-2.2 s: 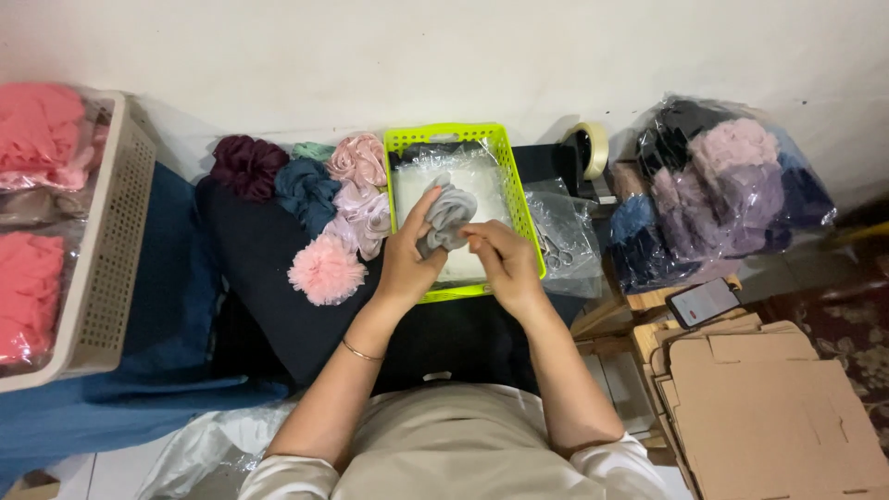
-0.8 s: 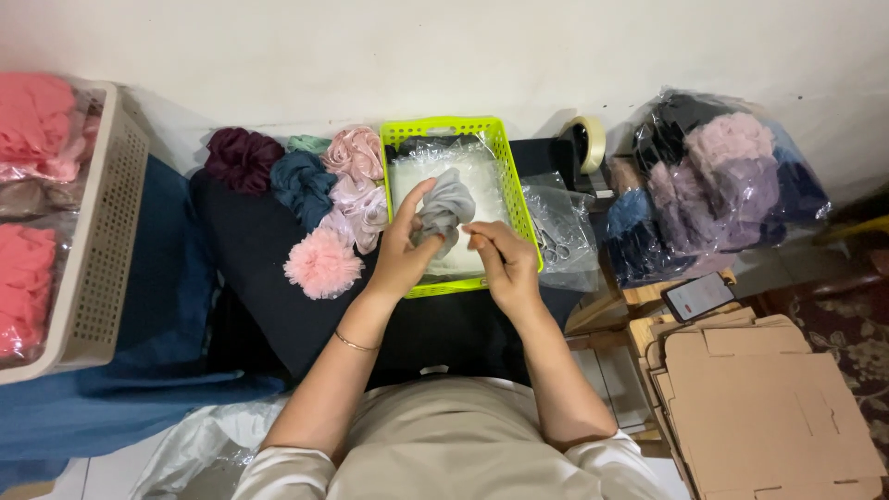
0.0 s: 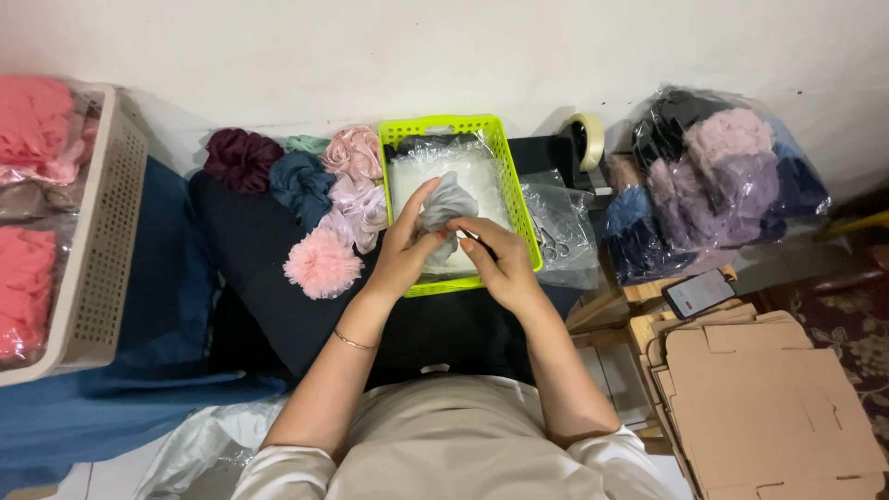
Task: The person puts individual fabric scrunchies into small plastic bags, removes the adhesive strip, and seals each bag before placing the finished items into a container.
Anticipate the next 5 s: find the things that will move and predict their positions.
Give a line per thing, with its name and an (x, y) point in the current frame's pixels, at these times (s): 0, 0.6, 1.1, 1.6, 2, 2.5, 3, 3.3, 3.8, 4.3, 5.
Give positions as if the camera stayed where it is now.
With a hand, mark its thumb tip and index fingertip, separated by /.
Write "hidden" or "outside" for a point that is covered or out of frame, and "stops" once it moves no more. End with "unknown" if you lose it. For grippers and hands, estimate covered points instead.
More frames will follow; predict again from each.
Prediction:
left hand: (440, 233)/(436, 177) (443, 233)/(443, 180) (440, 233)/(445, 181) (431, 223)/(440, 180) (437, 230)/(445, 185) (438, 233)/(442, 206) (442, 236)/(445, 219) (445, 238)/(449, 219) (441, 243)/(461, 208) (439, 245)/(447, 211) (446, 238)/(458, 206)
right hand: (464, 236)/(450, 223) (476, 222)/(462, 213) (477, 225)/(458, 211) (465, 235)/(446, 226) (471, 224)/(459, 219) (471, 227)/(460, 222) (465, 233)/(461, 215) (459, 235)/(459, 221) (468, 224)/(466, 221) (467, 232)/(457, 224) (461, 241)/(451, 233)

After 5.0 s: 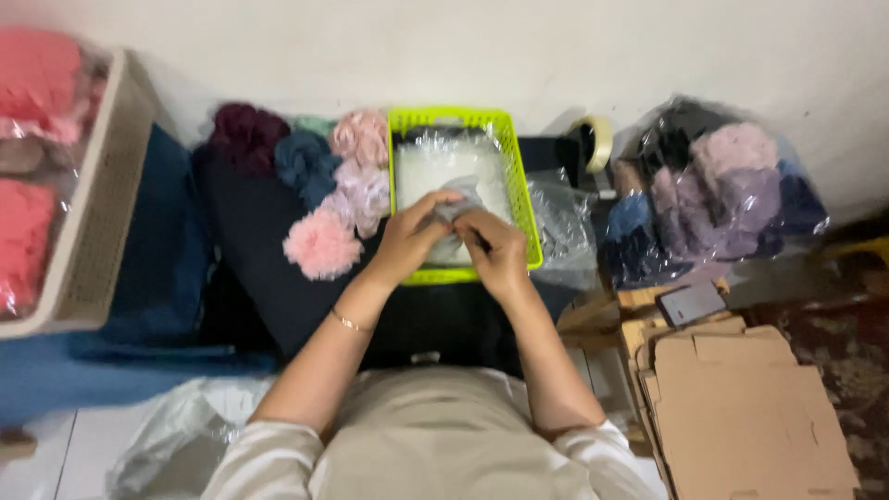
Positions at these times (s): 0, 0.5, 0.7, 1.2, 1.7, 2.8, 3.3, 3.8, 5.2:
small black thread snips: (476, 237) (480, 242) (484, 239) (487, 240) (493, 232) (483, 232) (481, 230) (486, 231) (491, 226)
right hand: (463, 231)/(454, 222) (456, 236)/(453, 227) (460, 232)/(458, 219) (463, 237)/(456, 215) (476, 222)/(464, 202) (461, 220)/(456, 199) (464, 219)/(454, 209) stops

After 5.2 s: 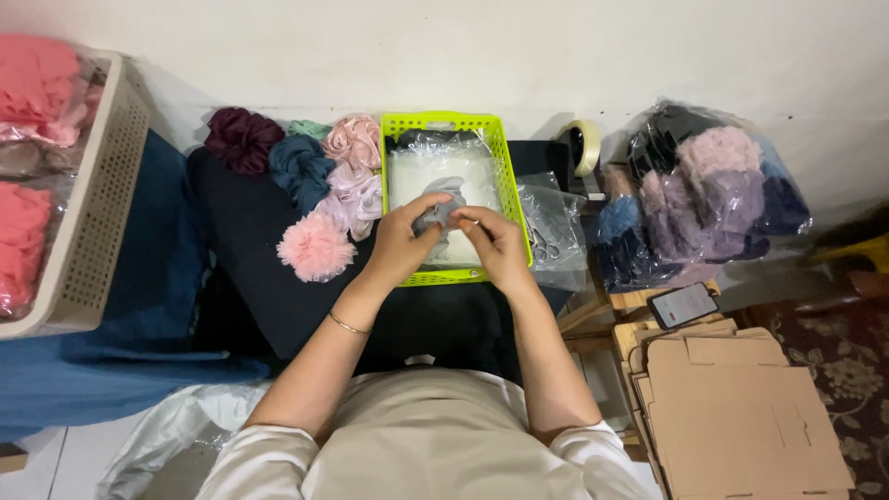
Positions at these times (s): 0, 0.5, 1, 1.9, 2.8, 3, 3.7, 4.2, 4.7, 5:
left hand: (438, 229)/(450, 199) (437, 220)/(439, 186) (433, 222)/(439, 180) (435, 223)/(443, 187) (431, 223)/(440, 186) (436, 222)/(445, 185) (436, 215)/(449, 187) (435, 217)/(447, 190) stops
right hand: (459, 219)/(452, 209) (488, 214)/(478, 201) (463, 223)/(455, 204) (473, 227)/(464, 209) (470, 227)/(467, 209) (474, 225)/(470, 205) (475, 220)/(469, 203) (475, 222)/(467, 205) stops

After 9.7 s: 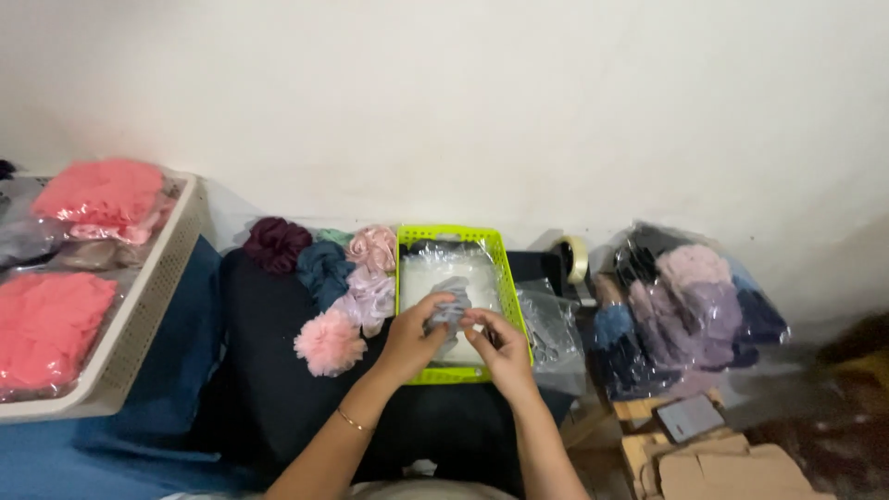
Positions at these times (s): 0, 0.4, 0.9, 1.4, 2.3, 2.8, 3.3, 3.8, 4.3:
right hand: (465, 331)/(465, 314) (483, 322)/(465, 305) (483, 318)/(471, 311) (476, 314)/(471, 304) stops

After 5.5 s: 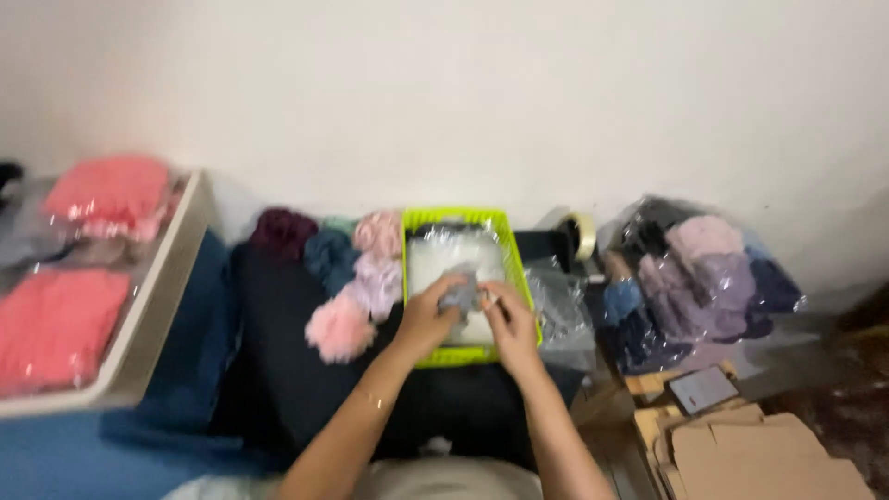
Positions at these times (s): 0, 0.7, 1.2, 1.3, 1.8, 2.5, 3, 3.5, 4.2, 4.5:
small black thread snips: (500, 307) (497, 303) (496, 304) (499, 305) (498, 302) (488, 304) (481, 306) (484, 305) stops
left hand: (453, 311)/(468, 282) (453, 310)/(465, 282) (450, 307)/(465, 283) (453, 309)/(466, 283) (455, 307)/(467, 279) (461, 300)/(464, 274) (459, 283)/(455, 286) (462, 295)/(460, 274) (460, 300)/(462, 272) (460, 304)/(465, 275)
right hand: (485, 301)/(482, 288) (484, 298)/(479, 286) (480, 298)/(474, 285) (483, 299)/(476, 287) (485, 293)/(478, 283) (488, 302)/(482, 302) (469, 301)/(462, 289) (474, 296)/(464, 289) (472, 296)/(462, 289) (479, 294)/(470, 282)

